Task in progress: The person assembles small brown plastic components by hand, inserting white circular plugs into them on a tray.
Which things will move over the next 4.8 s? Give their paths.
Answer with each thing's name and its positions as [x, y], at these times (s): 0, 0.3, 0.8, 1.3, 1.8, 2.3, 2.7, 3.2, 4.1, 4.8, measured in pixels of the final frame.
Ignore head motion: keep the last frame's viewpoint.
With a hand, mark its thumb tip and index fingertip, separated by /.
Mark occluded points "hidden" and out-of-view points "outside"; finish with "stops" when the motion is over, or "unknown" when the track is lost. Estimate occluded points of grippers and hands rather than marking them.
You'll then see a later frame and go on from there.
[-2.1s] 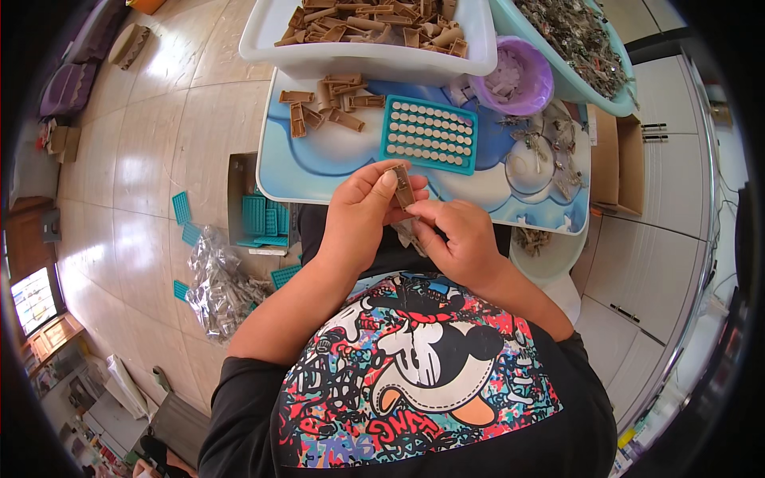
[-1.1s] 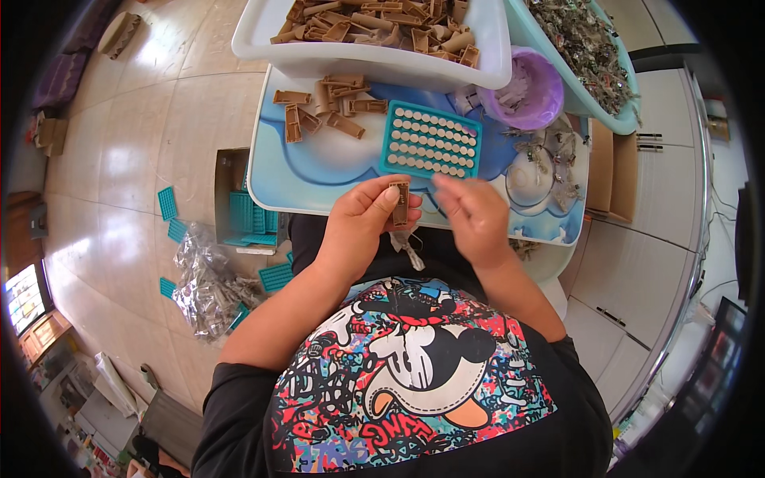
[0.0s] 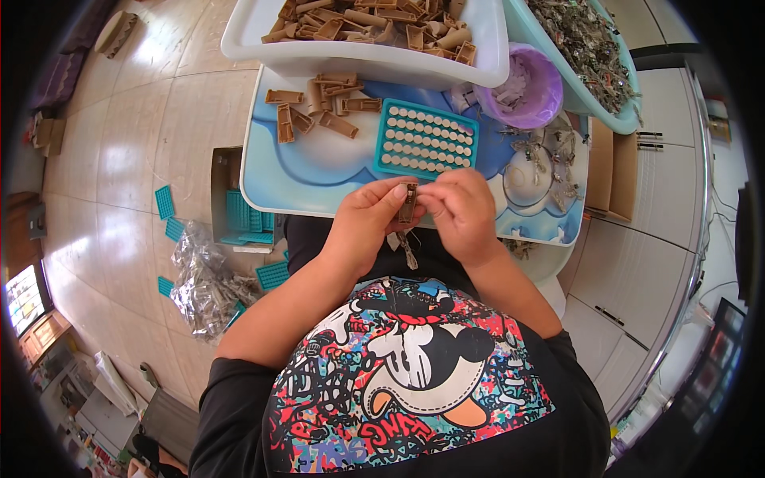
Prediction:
brown plastic half-shell with LED wire: [408, 203] [408, 202] [407, 205] [407, 202] [406, 206] [367, 207] [338, 203] [357, 195] [415, 215] [409, 215]
brown plastic cover shell: [339, 125] [339, 125] [339, 125] [339, 125] [339, 125] [339, 125] [338, 123] [357, 193] [418, 214] [411, 215]
left hand: [401, 186]/[414, 182] [401, 184]/[415, 180] [401, 185]/[415, 181] [401, 183]/[414, 181] [403, 185]/[418, 183] [359, 183]/[376, 178] [329, 180]/[346, 179] [342, 172]/[363, 170] [417, 206]/[430, 201] [384, 174]/[424, 175]
right hand: [419, 202]/[428, 193] [452, 175]/[457, 168] [418, 197]/[425, 192] [441, 172]/[446, 160] [416, 195]/[428, 190] [379, 192]/[385, 188] [354, 136]/[357, 120] [374, 213]/[376, 192] [420, 250]/[418, 204] [402, 245]/[416, 196]

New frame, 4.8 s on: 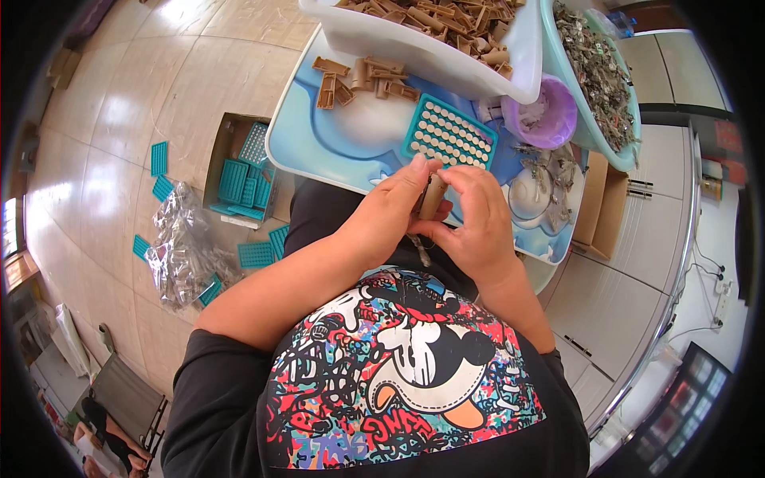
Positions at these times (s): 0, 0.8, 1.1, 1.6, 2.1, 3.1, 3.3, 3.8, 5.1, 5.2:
brown plastic half-shell with LED wire: [429, 200] [443, 197] [448, 201] [447, 199] [426, 190] [431, 199] [435, 200] [437, 202] [459, 195] [457, 198]
brown plastic cover shell: [433, 198] [444, 195] [449, 200] [448, 199] [427, 189] [432, 198] [436, 200] [438, 201] [461, 195] [459, 198]
left hand: [415, 156]/[444, 169] [445, 192]/[444, 162] [439, 196]/[447, 187] [441, 206]/[443, 196] [419, 171]/[437, 170] [426, 177]/[444, 177] [432, 180]/[448, 179] [435, 180]/[451, 182] [440, 193]/[452, 171] [441, 194]/[452, 177]
right hand: [417, 227]/[445, 179] [438, 205]/[449, 175] [468, 189]/[459, 179] [454, 199]/[453, 183] [535, 116]/[531, 108] [459, 196]/[466, 191] [459, 197]/[467, 195] [455, 199]/[465, 195] [460, 209]/[475, 188] [458, 212]/[472, 190]

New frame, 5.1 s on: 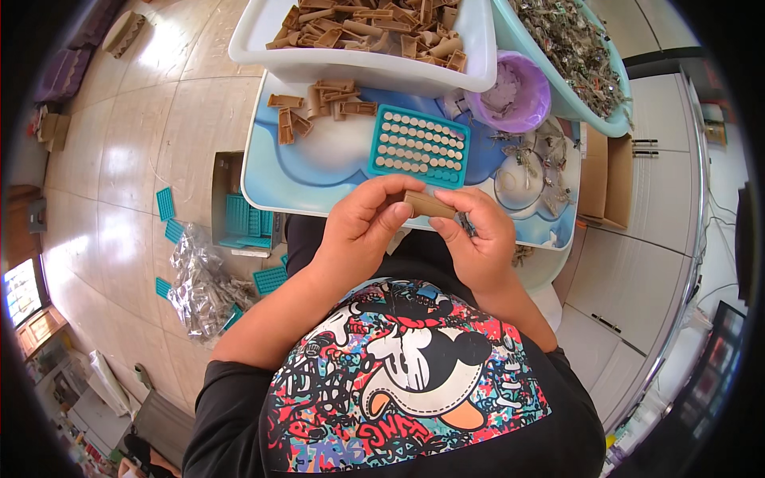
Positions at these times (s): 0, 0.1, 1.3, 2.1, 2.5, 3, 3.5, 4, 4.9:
brown plastic half-shell with LED wire: [428, 206] [427, 209] [586, 225] hidden hidden hidden hidden hidden hidden
brown plastic cover shell: [428, 206] [427, 209] [586, 225] hidden hidden hidden hidden hidden hidden
brown plastic half-shell: [300, 124] [300, 124] [292, 101] hidden hidden hidden [424, 222] [429, 235] [393, 200]
bundled LED wire with switch: hidden hidden hidden hidden hidden [577, 173] [477, 195] [482, 189] [433, 219]
bundled LED wire with switch: hidden hidden hidden [574, 164] [490, 139] stops
left hand: [407, 208]/[417, 182] [409, 208]/[419, 188] [304, 103]/[290, 93] [449, 220]/[457, 221] [459, 218]/[464, 210] [455, 211]/[462, 207] [453, 236]/[453, 215] [455, 251]/[459, 215] [426, 195]/[426, 186]
right hand: [432, 219]/[443, 195] [431, 222]/[441, 198] [575, 230]/[579, 225] [583, 167]/[583, 161] [554, 169]/[556, 164] [581, 173]/[579, 164] [487, 196]/[481, 191] [493, 189]/[484, 181] [439, 203]/[447, 193]

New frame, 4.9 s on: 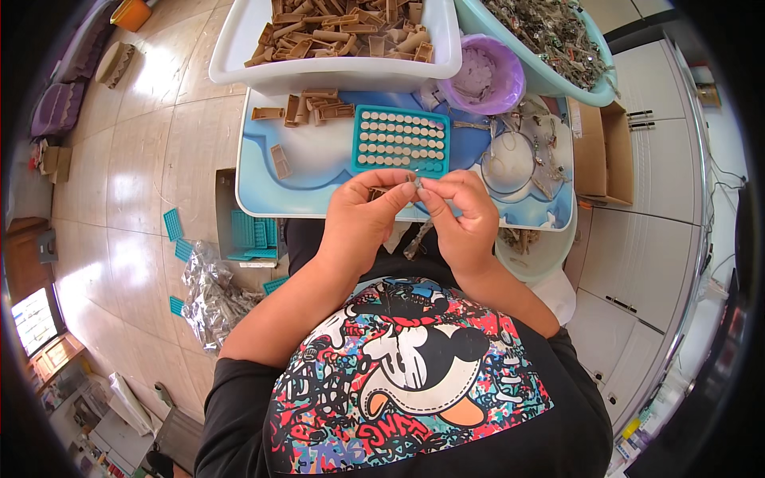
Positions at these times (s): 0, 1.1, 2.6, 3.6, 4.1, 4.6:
brown plastic half-shell: [378, 195] [390, 201] [388, 207] [375, 188] [375, 184] [391, 214]
bundled LED wire with switch: [418, 209] [385, 235] [373, 246] [386, 225] [383, 234] [381, 243]
left hand: [408, 186]/[409, 178] [373, 171]/[400, 165] [381, 180]/[404, 166] [359, 169]/[372, 156] [364, 171]/[378, 158] [390, 194]/[405, 189]
right hand: [422, 193]/[429, 183] [400, 189]/[406, 181] [401, 182]/[412, 183] [390, 214]/[401, 207] [384, 219]/[381, 206] [403, 203]/[410, 196]

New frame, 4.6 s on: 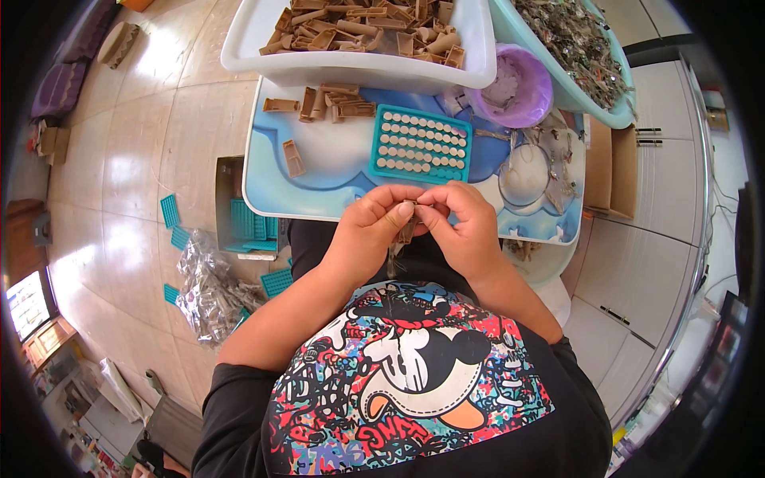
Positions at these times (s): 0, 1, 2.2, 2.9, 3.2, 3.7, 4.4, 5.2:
brown plastic half-shell: [408, 222] [393, 202] [391, 202] [393, 198] [391, 201] [364, 202] [337, 204] [335, 202]
brown plastic cover shell: [319, 104] [319, 104] [319, 104] [319, 104] [319, 104] [319, 104] [324, 119] [329, 138]
brown plastic half-shell: [307, 104] [307, 104] [307, 104] [307, 104] [307, 104] [307, 104] [324, 153] [313, 161]
bundled LED wire with switch: [396, 251] [388, 249] [387, 249] [384, 248] [384, 249] [364, 248] [345, 248] [346, 247]
left hand: [407, 201]/[422, 196] [383, 181]/[394, 176] [382, 181]/[393, 176] [381, 178]/[395, 173] [383, 178]/[396, 174] [360, 183]/[373, 177] [327, 184]/[340, 179] [322, 181]/[335, 174]
right hand: [420, 212]/[428, 204] [405, 196]/[413, 191] [401, 190]/[410, 185] [412, 178]/[420, 172] [401, 188]/[410, 183] [380, 163]/[378, 157] [350, 157]/[330, 136] [330, 150]/[325, 129]

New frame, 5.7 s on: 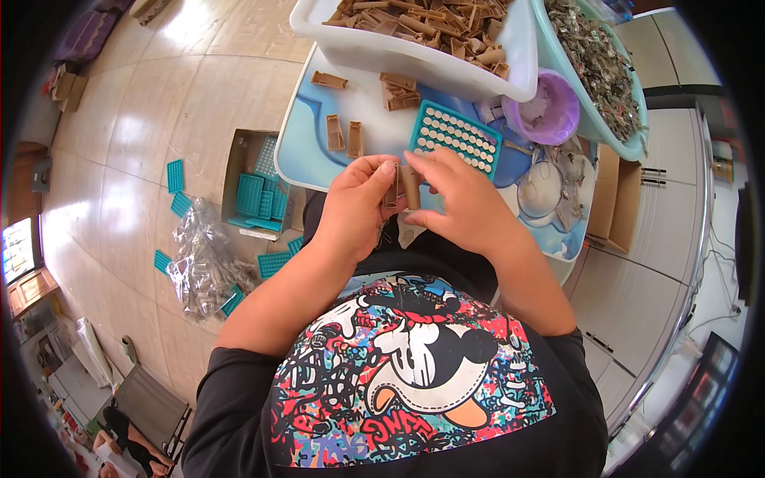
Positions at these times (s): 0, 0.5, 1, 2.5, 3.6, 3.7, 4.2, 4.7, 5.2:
brown plastic half-shell: [393, 185] [411, 180] [417, 183] [462, 204] [450, 190] [446, 187] [446, 192] [456, 193] [458, 207]
brown plastic cover shell: [411, 188] [414, 244] [421, 238] [468, 202] [456, 188] [451, 185] [452, 192] [463, 194] [464, 208]
bundled LED wire with switch: [386, 235] hidden hidden hidden [424, 235] [424, 235] [435, 239] [453, 244] [453, 257]
left hand: [387, 160]/[399, 161] [411, 157]/[415, 151] [414, 158]/[422, 155] [459, 210]/[450, 168] [449, 170]/[462, 167] [447, 169]/[461, 167] [449, 176]/[455, 169] [452, 176]/[463, 168] [456, 186]/[470, 186]
right hand: [410, 213]/[413, 168] [412, 280]/[404, 223] [419, 274]/[415, 218] [472, 211]/[472, 183] [521, 102]/[527, 102] [528, 101]/[533, 102] [531, 101]/[527, 94] [540, 132]/[535, 114] [493, 216]/[481, 195]

